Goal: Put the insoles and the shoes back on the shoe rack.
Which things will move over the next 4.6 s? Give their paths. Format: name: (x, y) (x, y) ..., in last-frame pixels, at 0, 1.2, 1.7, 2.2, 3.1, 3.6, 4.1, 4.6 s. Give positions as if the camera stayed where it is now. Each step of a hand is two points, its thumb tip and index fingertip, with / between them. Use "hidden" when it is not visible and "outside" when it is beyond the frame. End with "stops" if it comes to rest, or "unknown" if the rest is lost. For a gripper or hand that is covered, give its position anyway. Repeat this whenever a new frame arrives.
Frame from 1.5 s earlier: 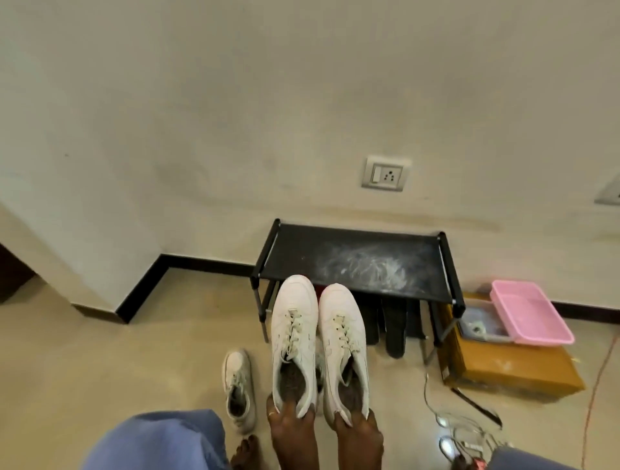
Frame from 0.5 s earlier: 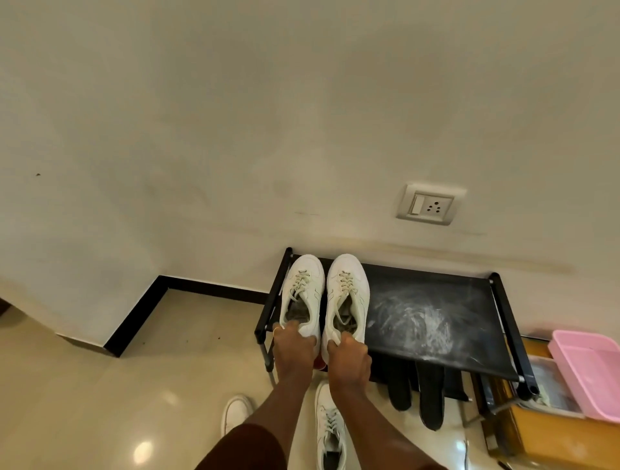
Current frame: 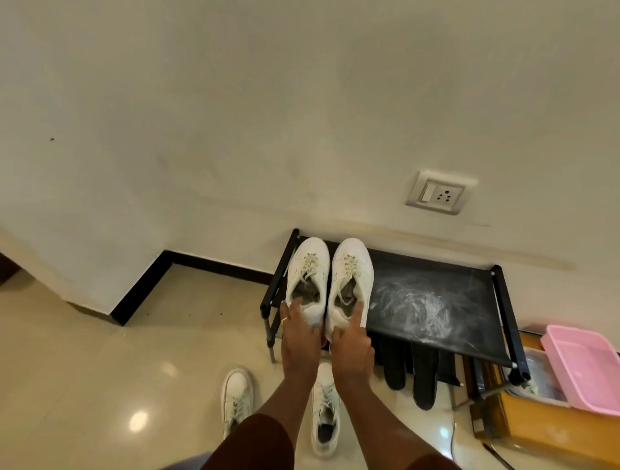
cream sneaker with pink heel (left foot): (237, 400) (232, 420) (285, 444) (347, 450) (403, 295) (403, 285) (406, 297) (406, 297)
cream sneaker with pink heel (right foot): (325, 409) (328, 402) (341, 446) outside (453, 309) (447, 302) (447, 311) (447, 311)
left hand: (315, 323)/(299, 298) (257, 454)/(244, 456) outside outside (427, 336)/(416, 326) (421, 324)/(410, 311) (456, 432)/(437, 401) outside/(473, 462)
right hand: (337, 324)/(362, 302) (314, 445)/(325, 445) outside outside (447, 344)/(449, 347) (442, 327)/(447, 322) (476, 463)/(496, 430) outside

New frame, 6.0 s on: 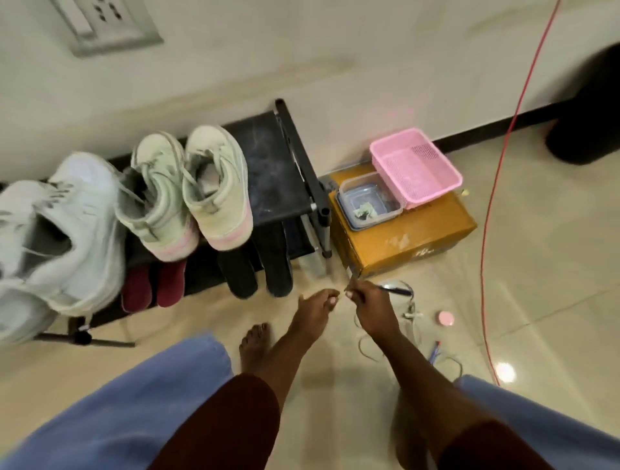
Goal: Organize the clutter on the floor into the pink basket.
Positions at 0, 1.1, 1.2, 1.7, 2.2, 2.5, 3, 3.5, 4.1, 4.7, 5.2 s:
off-white shoelace: (345, 294) (324, 299) (322, 308) (330, 312) (324, 299) (320, 312) (332, 322) (317, 300) (338, 331) (319, 302) (317, 318)
left hand: (333, 298)/(341, 295) (277, 239)/(283, 227) (291, 251)/(298, 242) (326, 306)/(351, 307) (309, 273)/(333, 273) (312, 283)/(337, 290) (330, 301)/(355, 309) (304, 280)/(329, 276) (333, 319)/(361, 334) (305, 275)/(329, 280) (324, 294)/(337, 302)
right hand: (353, 293)/(347, 292) (374, 347)/(364, 342) (364, 348)/(352, 338) (344, 280)/(333, 273) (331, 317)/(328, 343) (330, 352)/(335, 346) (343, 276)/(337, 269) (335, 336)/(325, 343) (345, 288)/(339, 282) (337, 322)/(326, 331) (335, 319)/(332, 316)

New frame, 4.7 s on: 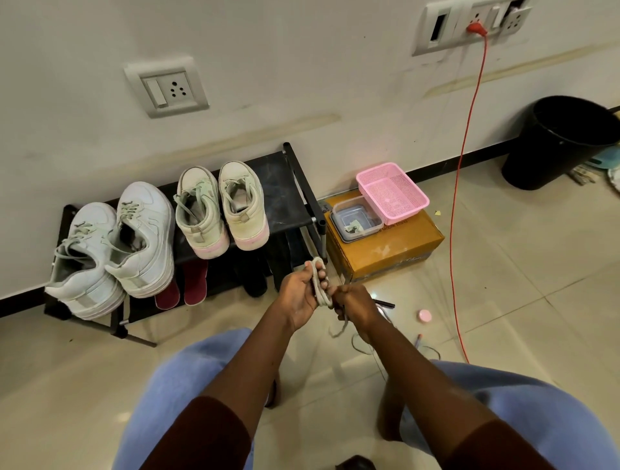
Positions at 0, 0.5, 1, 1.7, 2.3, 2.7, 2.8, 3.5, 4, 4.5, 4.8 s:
off-white shoelace: (320, 283) (319, 295) (324, 285) (302, 279) (328, 294) (328, 303) (333, 301) (384, 230) (393, 207) (393, 213) (394, 212)
left hand: (310, 263)/(327, 265) (323, 277)/(333, 283) (319, 266)/(337, 274) (316, 277)/(312, 280) (325, 272)/(331, 283) (323, 275)/(330, 288) (327, 276)/(331, 289) (375, 219)/(375, 221) (385, 202)/(383, 194) (387, 202)/(385, 197) (400, 206)/(402, 208)
right hand: (333, 298)/(326, 302) (331, 291)/(330, 291) (333, 266)/(325, 262) (327, 299)/(324, 297) (330, 270)/(325, 271) (330, 287)/(319, 286) (333, 294)/(323, 288) (398, 228)/(392, 223) (400, 198)/(402, 193) (403, 203)/(401, 198) (407, 201)/(409, 197)

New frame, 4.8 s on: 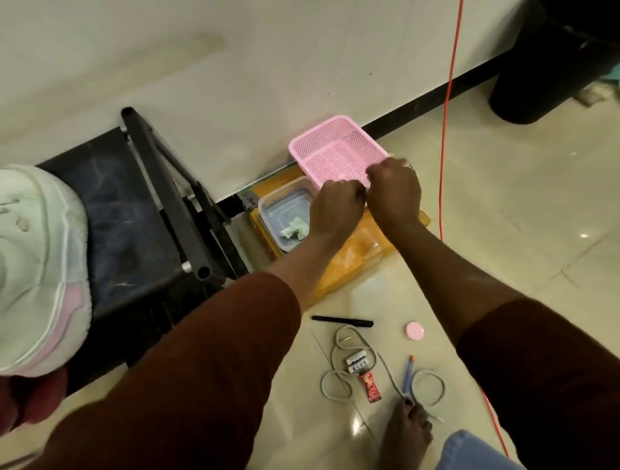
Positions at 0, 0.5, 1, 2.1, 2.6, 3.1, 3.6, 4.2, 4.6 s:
off-white shoelace: (363, 366) (363, 366) (350, 347) (286, 407) (245, 409) (269, 434) (256, 421) (253, 427) (260, 433)
left hand: (358, 191)/(363, 193) (331, 332)/(331, 330) (334, 344)/(329, 344) outside (192, 422)/(222, 397) outside (189, 445)/outside (219, 440)/(244, 469) (225, 452)/outside
right hand: (369, 180)/(370, 172) (365, 348)/(361, 344) (362, 356)/(355, 356) (291, 435)/(282, 412) outside (258, 462)/(238, 451) outside outside (245, 448)/(231, 435)

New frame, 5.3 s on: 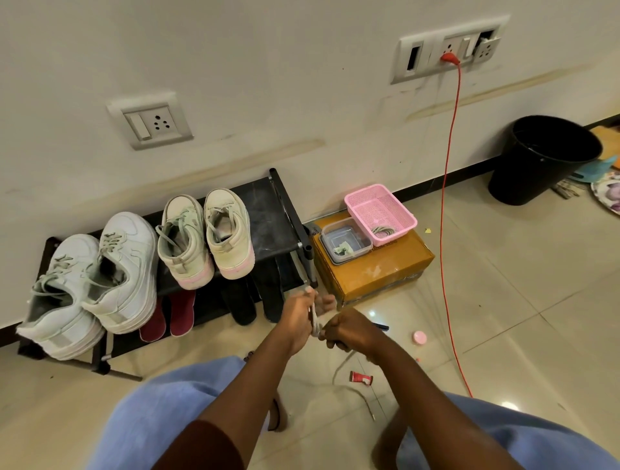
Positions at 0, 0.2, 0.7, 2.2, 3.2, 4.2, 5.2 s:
off-white shoelace: (316, 321) (324, 334) (336, 324) (315, 305) (327, 309) (326, 293) (362, 252)
left hand: (313, 290)/(327, 299) (325, 301)/(341, 320) (338, 300)/(349, 306) (307, 276)/(323, 283) (333, 302)/(334, 285) (308, 274)/(336, 279) (363, 244)/(369, 247)
right hand: (324, 336)/(322, 342) (332, 320)/(330, 322) (337, 302)/(328, 299) (329, 338)/(325, 342) (332, 324)/(323, 313) (326, 305)/(328, 298) (365, 250)/(363, 256)

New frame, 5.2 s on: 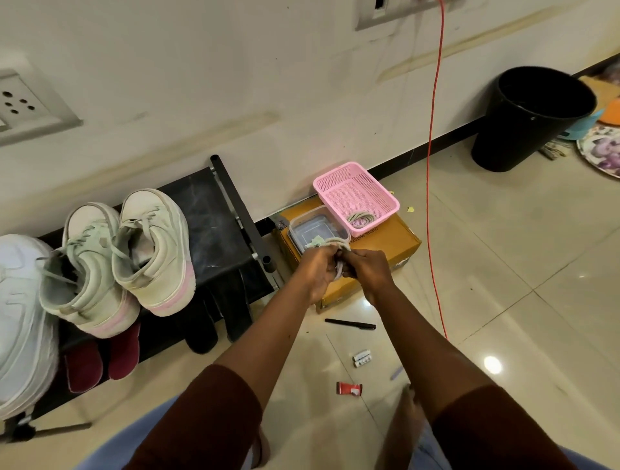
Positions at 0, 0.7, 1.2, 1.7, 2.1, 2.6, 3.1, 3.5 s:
off-white shoelace: (336, 254) (350, 189) (345, 202) (346, 202) (346, 202) (346, 202) (346, 202) hidden
bunch of small white batteries: (362, 359) (362, 359) (362, 359) (362, 359) (362, 359) (365, 354) (371, 306) (371, 192)
left hand: (336, 246)/(344, 247) (330, 208)/(334, 200) (329, 216)/(334, 208) (348, 283)/(352, 276) (349, 353)/(348, 340) (360, 350)/(357, 352) (370, 303)/(364, 302) (370, 188)/(358, 186)
right hand: (339, 253)/(338, 260) (352, 191)/(357, 193) (347, 202)/(353, 202) (392, 261)/(386, 262) (368, 364)/(364, 351) (358, 359)/(367, 351) (370, 314)/(372, 306) (374, 196)/(376, 195)

